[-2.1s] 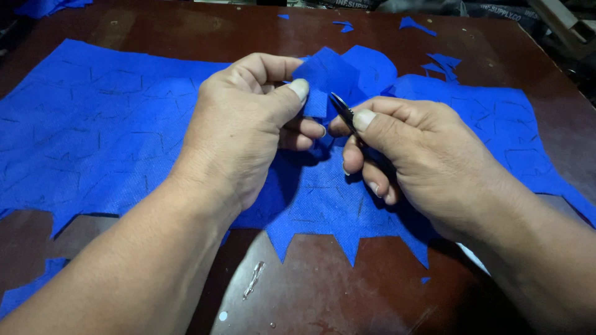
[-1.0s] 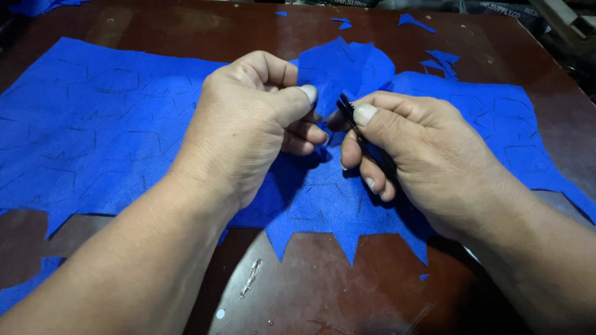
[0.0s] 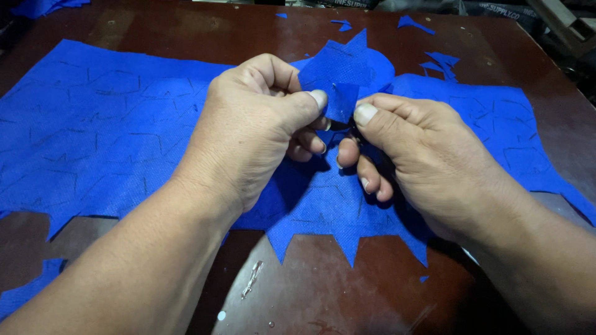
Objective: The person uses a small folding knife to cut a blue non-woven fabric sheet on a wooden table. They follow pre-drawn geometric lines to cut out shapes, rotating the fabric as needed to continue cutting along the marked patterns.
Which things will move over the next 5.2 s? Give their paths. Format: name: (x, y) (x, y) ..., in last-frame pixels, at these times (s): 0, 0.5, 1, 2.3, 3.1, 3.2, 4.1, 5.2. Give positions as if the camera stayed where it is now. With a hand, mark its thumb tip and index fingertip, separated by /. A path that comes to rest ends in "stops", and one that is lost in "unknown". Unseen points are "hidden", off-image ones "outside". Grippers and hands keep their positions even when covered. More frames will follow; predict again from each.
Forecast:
small blue fabric cutout: (335, 78) (336, 83) (335, 81) (332, 90) (337, 105) (336, 107) (342, 114) (319, 100)
left hand: (324, 95)/(303, 96) (329, 93)/(314, 102) (327, 92)/(313, 97) (320, 84)/(308, 93) (331, 91)/(317, 107) (332, 91)/(318, 107) (334, 96)/(322, 107) (315, 83)/(311, 91)
right hand: (355, 109)/(351, 139) (354, 105)/(352, 141) (355, 104)/(352, 140) (356, 107)/(349, 157) (353, 107)/(345, 128) (353, 108)/(340, 127) (358, 104)/(349, 120) (358, 101)/(340, 123)

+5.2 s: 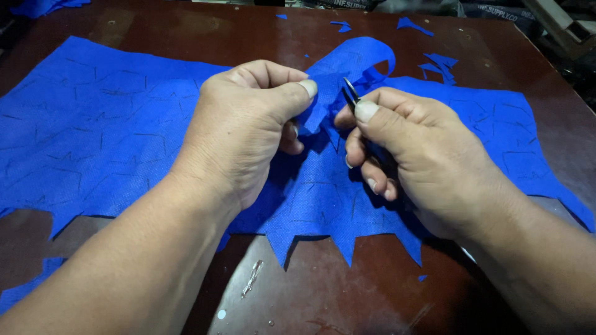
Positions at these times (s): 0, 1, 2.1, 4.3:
black thread snips: (371, 143) (392, 138) (389, 71) (420, 83)
large marked blue fabric sheet: (303, 167) (307, 164) (300, 158) (317, 133)
small blue fabric cutout: (319, 100) (314, 87) (287, 97) outside
left hand: (315, 84)/(310, 91) (308, 90)/(302, 64) (272, 86)/(279, 82) outside
right hand: (358, 102)/(340, 124) (385, 84)/(361, 101) (359, 90)/(361, 77) (424, 102)/(423, 84)

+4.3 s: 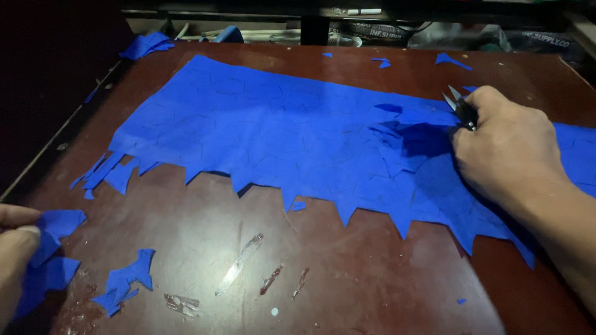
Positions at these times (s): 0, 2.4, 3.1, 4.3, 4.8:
black thread snips: (462, 110) hidden (448, 122) (447, 179) (435, 179)
large marked blue fabric sheet: (359, 154) hidden (372, 187) (365, 191) (365, 197)
left hand: (32, 232)/(40, 217) (225, 183)/(226, 135) (370, 114)/(360, 147) (357, 147)/(354, 124) (345, 133)/(325, 136)

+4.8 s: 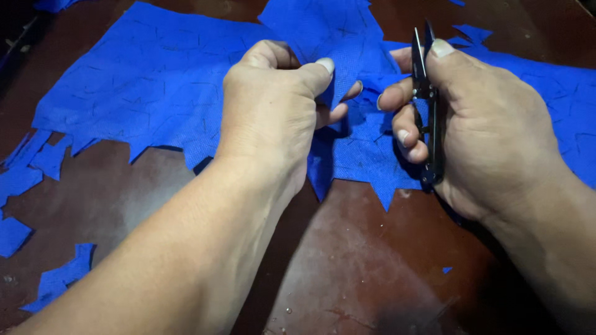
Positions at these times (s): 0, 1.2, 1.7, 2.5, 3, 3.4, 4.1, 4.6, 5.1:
black thread snips: (426, 107) (418, 116) (419, 115) (413, 120) (414, 118) (413, 118) (411, 109) (436, 75) (438, 91)
large marked blue fabric sheet: (352, 132) (343, 127) (339, 127) (335, 132) (335, 132) (334, 130) (341, 116) (360, 125) (349, 131)
left hand: (331, 60)/(309, 63) (324, 55)/(310, 57) (320, 53)/(304, 58) (332, 80)/(315, 57) (313, 45)/(312, 54) (281, 31)/(301, 31) (320, 39)/(330, 66) (350, 88)/(330, 103) (322, 55)/(325, 53)
right hand: (427, 43)/(394, 58) (417, 67)/(386, 83) (420, 64)/(388, 65) (410, 73)/(380, 71) (413, 73)/(377, 72) (408, 73)/(377, 74) (372, 87)/(384, 92) (387, 65)/(412, 53) (425, 23)/(389, 57)

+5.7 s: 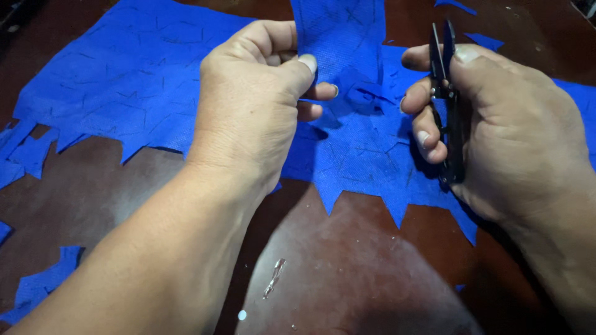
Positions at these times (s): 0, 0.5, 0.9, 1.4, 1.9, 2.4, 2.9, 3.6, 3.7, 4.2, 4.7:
black thread snips: (446, 104) (436, 110) (434, 113) stops
left hand: (313, 61)/(315, 38) (320, 76)/(322, 38) (315, 75)/(309, 37) (307, 69)/(302, 37) (307, 69)/(304, 38) (313, 70)/(304, 45) (314, 73)/(306, 48) (316, 72)/(307, 46) (316, 72)/(306, 47) (314, 74)/(309, 46) (319, 76)/(310, 37)
right hand: (446, 58)/(406, 59) (440, 59)/(401, 60) (435, 59)/(401, 59) (432, 61)/(400, 61) stops

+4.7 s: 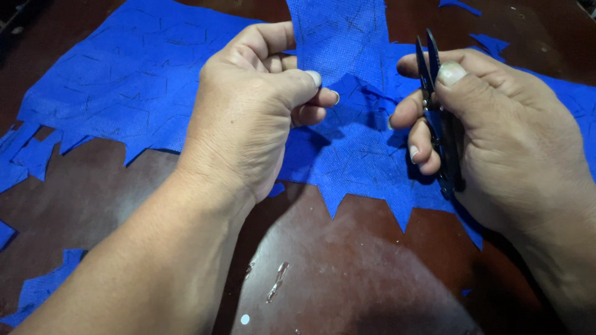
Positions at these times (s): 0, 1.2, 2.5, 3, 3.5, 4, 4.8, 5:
black thread snips: (437, 115) (441, 117) (472, 118) (471, 104) (468, 102) (466, 107) (445, 91) (439, 83)
large marked blue fabric sheet: (346, 134) (346, 134) (371, 135) (379, 133) (371, 131) (376, 127) (385, 142) (381, 134)
left hand: (322, 79)/(314, 39) (324, 81)/(311, 54) (333, 105)/(364, 85) (358, 133)/(370, 37) (344, 124)/(341, 58) (357, 140)/(364, 60) (389, 87)/(370, 90) (372, 99)/(352, 47)
right hand: (436, 65)/(403, 65) (431, 71)/(405, 66) (424, 92)/(431, 44) (418, 98)/(423, 49) (413, 97)/(424, 48) (414, 97)/(412, 61) (413, 131)/(376, 83) (402, 107)/(377, 58)

